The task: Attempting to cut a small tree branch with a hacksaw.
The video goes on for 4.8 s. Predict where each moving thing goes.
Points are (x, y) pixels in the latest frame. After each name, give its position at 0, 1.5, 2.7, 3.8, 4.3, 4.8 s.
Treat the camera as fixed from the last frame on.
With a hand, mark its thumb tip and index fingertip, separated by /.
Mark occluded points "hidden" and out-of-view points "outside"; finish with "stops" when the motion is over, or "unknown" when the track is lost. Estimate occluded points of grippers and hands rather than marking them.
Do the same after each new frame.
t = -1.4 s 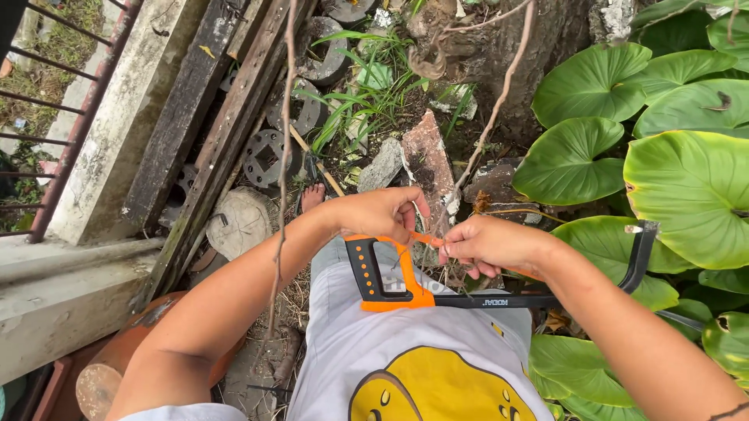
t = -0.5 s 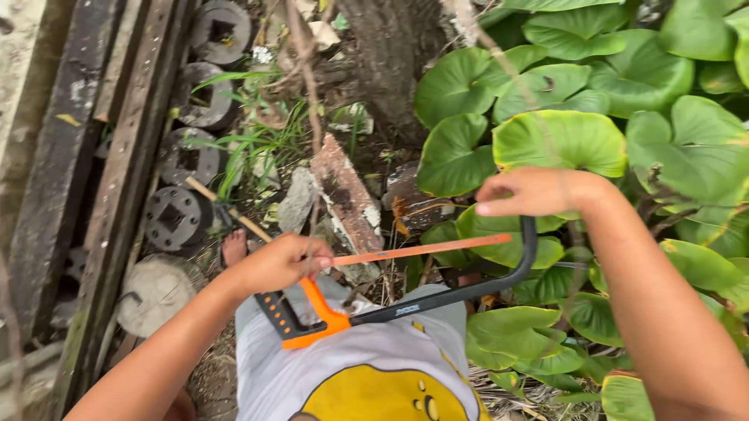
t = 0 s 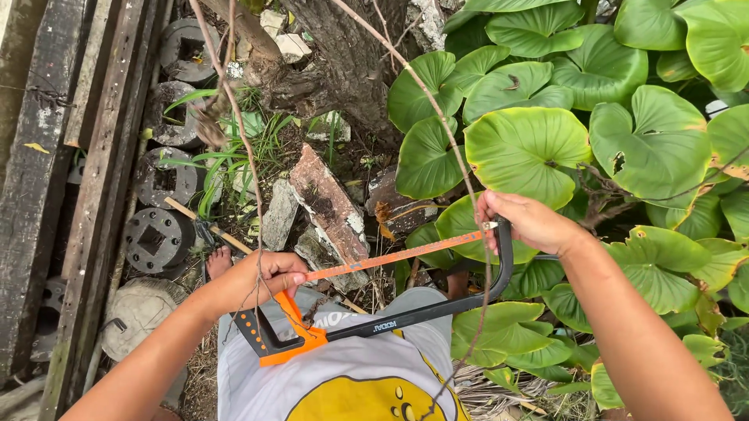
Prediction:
right hand: (488, 196)/(480, 222) (488, 226)/(487, 225) (510, 239)/(494, 220) (503, 228)/(503, 236) (501, 230)/(491, 228) (506, 219)/(511, 236)

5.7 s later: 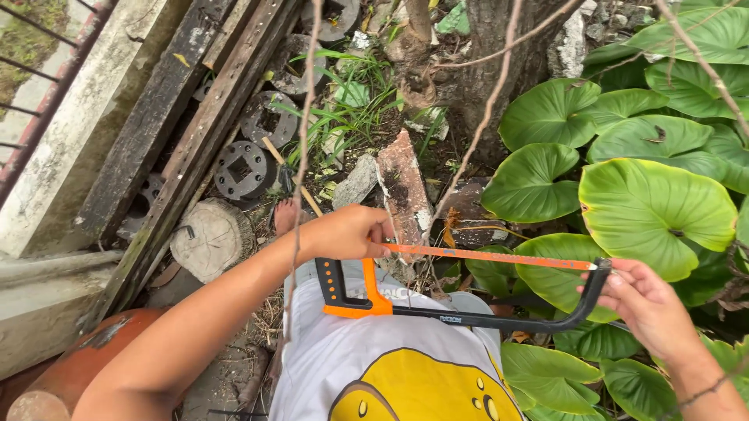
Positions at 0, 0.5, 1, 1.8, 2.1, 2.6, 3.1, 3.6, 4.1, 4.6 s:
orange and black hacksaw: (454, 318) (447, 274) (439, 177) (425, 170) (420, 167) (410, 171) (411, 179) (408, 157) (420, 164) (434, 152)
left hand: (386, 254)/(384, 240) (371, 246)/(352, 242) (351, 186)/(351, 173) (348, 171)/(342, 163) (346, 172)/(339, 165) (342, 171)/(333, 166) (333, 175)/(327, 169) (338, 163)/(329, 159) (347, 172)/(334, 156) (340, 163)/(337, 155)
right hand: (611, 278)/(600, 267) (608, 264)/(594, 281) (584, 233)/(579, 222) (565, 225)/(570, 210) (558, 213)/(562, 205) (548, 211)/(554, 206) (571, 213)/(568, 199) (544, 213)/(560, 233) (579, 204)/(570, 193) (585, 181)/(577, 187)

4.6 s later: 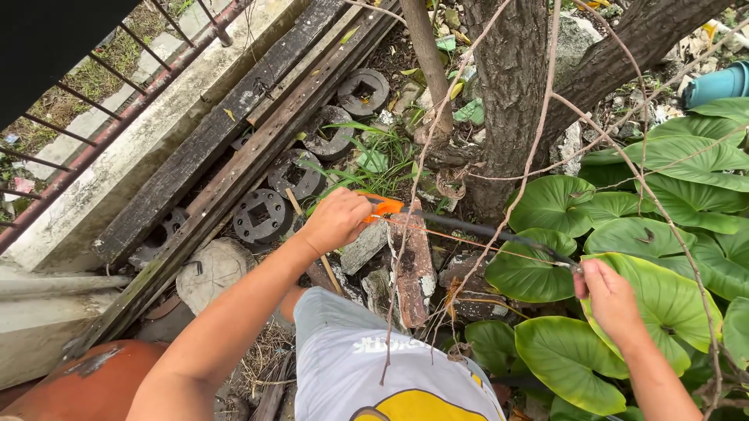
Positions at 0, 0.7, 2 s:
orange and black hacksaw: (451, 222) (443, 261) (411, 259)
left hand: (367, 221)/(367, 214) (365, 239)/(359, 222) (348, 229)/(344, 213)
right hand: (584, 268)/(577, 272) (569, 286)/(559, 281) (520, 285)/(512, 292)

